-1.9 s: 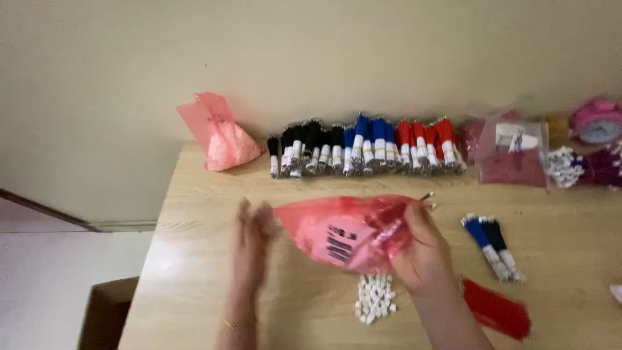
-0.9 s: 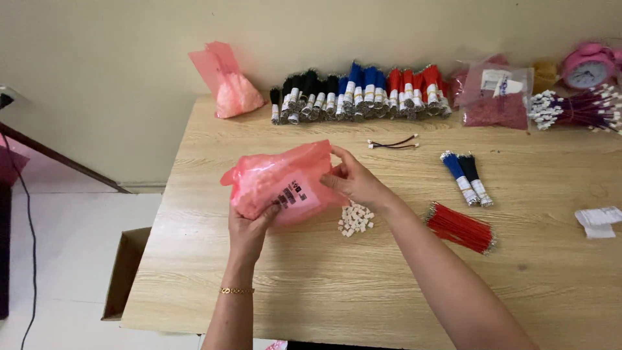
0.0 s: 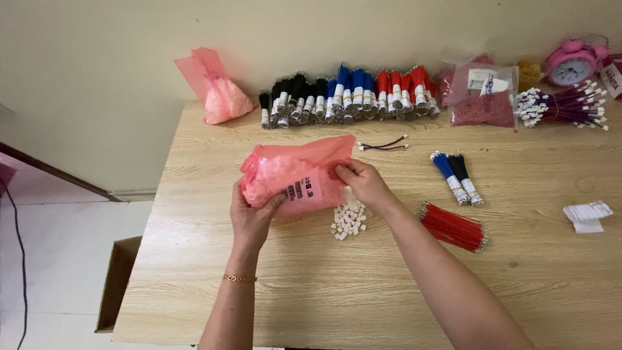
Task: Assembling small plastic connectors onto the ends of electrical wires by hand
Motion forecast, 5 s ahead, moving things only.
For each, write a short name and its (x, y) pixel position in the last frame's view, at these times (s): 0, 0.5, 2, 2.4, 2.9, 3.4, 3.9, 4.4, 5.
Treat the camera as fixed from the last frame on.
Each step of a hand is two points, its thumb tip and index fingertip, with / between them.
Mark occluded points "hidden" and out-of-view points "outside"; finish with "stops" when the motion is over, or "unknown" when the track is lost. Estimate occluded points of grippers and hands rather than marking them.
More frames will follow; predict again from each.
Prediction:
pink plastic bag of connectors with label: (294, 177) (288, 175) (228, 175) (198, 100) (212, 109) (211, 111) (221, 96) (223, 100) (225, 109)
left hand: (287, 197)/(255, 176) (281, 196)/(249, 175) (222, 169)/(224, 168) (172, 103)/(178, 107) (184, 107)/(189, 111) (184, 105)/(191, 109) (223, 104)/(181, 84) (221, 113)/(200, 103) (416, 244)/(419, 235)
right hand: (337, 169)/(330, 167) (331, 166)/(325, 162) (235, 164)/(229, 147) (370, 239)/(363, 224) (394, 257)/(390, 243) (387, 247)/(385, 234) (419, 232)/(443, 204) (424, 231)/(440, 207) (441, 221)/(442, 218)

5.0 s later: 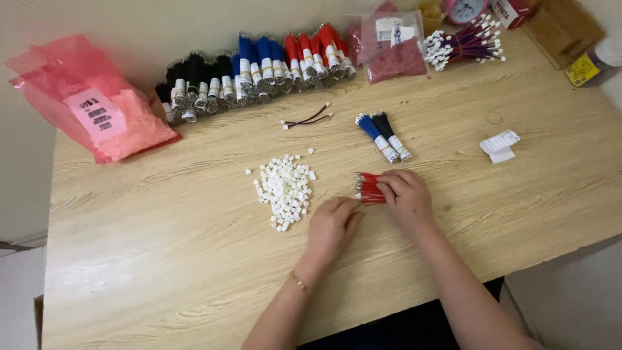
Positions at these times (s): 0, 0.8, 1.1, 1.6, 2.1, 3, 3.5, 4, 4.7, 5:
small white connector: (359, 196) (331, 211) (320, 216) (332, 210) (346, 220) (336, 221) (339, 220) (346, 224) (346, 224) (321, 218)
left hand: (360, 214)/(361, 204) (349, 206)/(348, 197) (323, 223)/(320, 206) (330, 214)/(330, 205) (339, 225)/(345, 216) (333, 222)/(336, 212) (340, 224)/(336, 210) (348, 229)/(344, 213) (346, 231)/(345, 216) (322, 221)/(323, 210)
right hand: (379, 184)/(379, 181) (387, 193)/(385, 188) (370, 183)/(370, 182) (364, 199)/(359, 196) (354, 228)/(349, 223) (361, 230)/(360, 226) (353, 227)/(356, 227) (360, 228)/(360, 230) (358, 230)/(358, 228) (372, 219)/(370, 220)

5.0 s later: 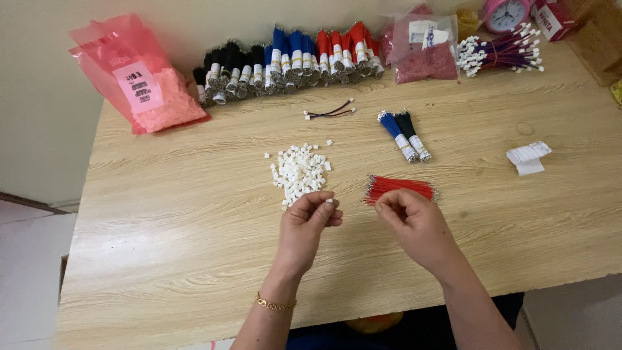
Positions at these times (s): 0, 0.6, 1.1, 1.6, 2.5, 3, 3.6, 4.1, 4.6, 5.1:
loose bundle of red wires: (400, 189) (400, 189) (389, 189) (388, 186) (395, 190) (374, 185) (384, 176) stops
small white connector: (329, 201) hidden hidden hidden hidden hidden hidden hidden (360, 190) (353, 194)
single red wire: hidden hidden hidden hidden hidden hidden hidden (384, 177) (379, 190) (378, 196)
left hand: (330, 205)/(332, 195) (371, 238)/(374, 234) (360, 237)/(361, 233) (338, 228)/(335, 227) (384, 195)/(389, 190) (326, 230)/(328, 218) (327, 235)/(332, 224) (340, 196)/(345, 194) (355, 193)/(358, 189) (348, 196)/(356, 185)
right hand: (379, 207)/(378, 209) (375, 218)/(370, 221) (389, 193)/(389, 200) (388, 198)/(391, 176) (382, 218)/(378, 197) (370, 201)/(370, 189) (374, 185)/(375, 181) (376, 180)/(374, 179) (369, 191)/(366, 194) (366, 202)/(369, 199)

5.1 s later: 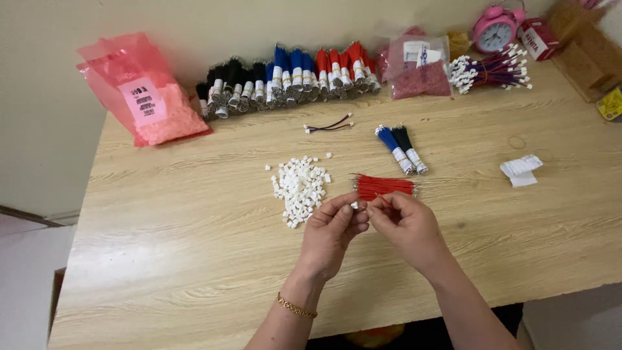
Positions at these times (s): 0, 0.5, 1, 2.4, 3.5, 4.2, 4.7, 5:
small white connector: (355, 205) (356, 212) (357, 217) hidden hidden hidden (354, 222) (354, 222)
single red wire: (379, 207) (379, 216) (374, 220) hidden hidden hidden (379, 220) (379, 220)
left hand: (350, 207)/(357, 197) (351, 215)/(357, 206) (353, 219)/(359, 212) (364, 214)/(363, 208) (348, 209)/(359, 208) (355, 205)/(365, 204) (333, 161)/(331, 158) (335, 155)/(335, 155)
right hand: (368, 213)/(370, 210) (369, 219)/(373, 217) (368, 219)/(371, 220) (370, 213)/(367, 207) (369, 216)/(370, 214) (366, 211)/(371, 213) (376, 207)/(372, 201) (381, 192)/(382, 185)

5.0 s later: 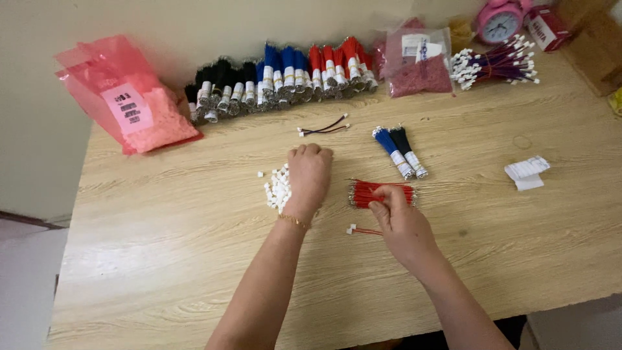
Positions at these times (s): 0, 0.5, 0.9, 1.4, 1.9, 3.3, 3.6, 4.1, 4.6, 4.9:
small white connector: hidden hidden (354, 205) (355, 211) (356, 213) (353, 222) stops
single red wire: (379, 199) (380, 206) (379, 209) (378, 220) (374, 218) (374, 233) stops
single red wire: hidden hidden hidden hidden hidden hidden (374, 174) (363, 201) (374, 213) (371, 217)
left hand: (329, 159)/(329, 158) (361, 202)/(362, 197) (347, 201)/(353, 200) (349, 205)/(356, 205) (349, 207)/(352, 210) (322, 186)/(319, 181) (335, 201)/(332, 189) (350, 205)/(349, 200) (355, 215)/(356, 209) (341, 209)/(343, 206)
right hand: (376, 201)/(377, 193) (373, 208)/(370, 206) (374, 211)/(372, 209) (371, 219)/(370, 223) (369, 220)/(370, 224) (371, 195)/(373, 190) (379, 176)/(383, 175) (368, 204)/(369, 200) (364, 218)/(363, 211) (362, 223)/(364, 218)

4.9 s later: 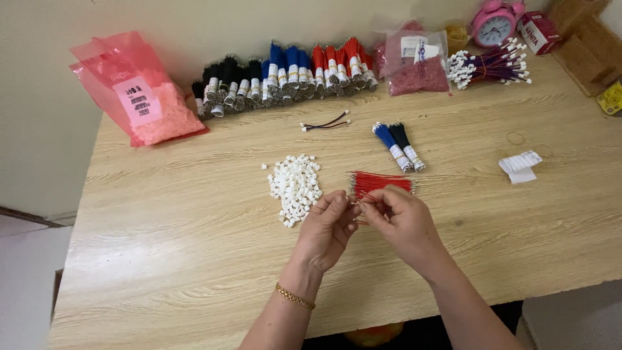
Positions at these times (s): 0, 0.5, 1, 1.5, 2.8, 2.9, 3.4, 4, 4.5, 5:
left hand: (342, 197)/(344, 195) (341, 197)/(344, 193) (343, 197)/(346, 191) (348, 199)/(352, 195) (335, 182)/(336, 178) (344, 191)/(348, 191) (352, 196)/(357, 193) (353, 195)/(358, 193) (343, 189)/(353, 184) (347, 196)/(351, 191)
right hand: (362, 208)/(364, 203) (358, 205)/(361, 203) (361, 202)/(365, 200) (359, 203)/(365, 202) (370, 191)/(366, 186) (367, 192)/(361, 189) (363, 199)/(357, 199) (369, 191)/(364, 191) (366, 202)/(365, 202) (366, 202)/(366, 205)

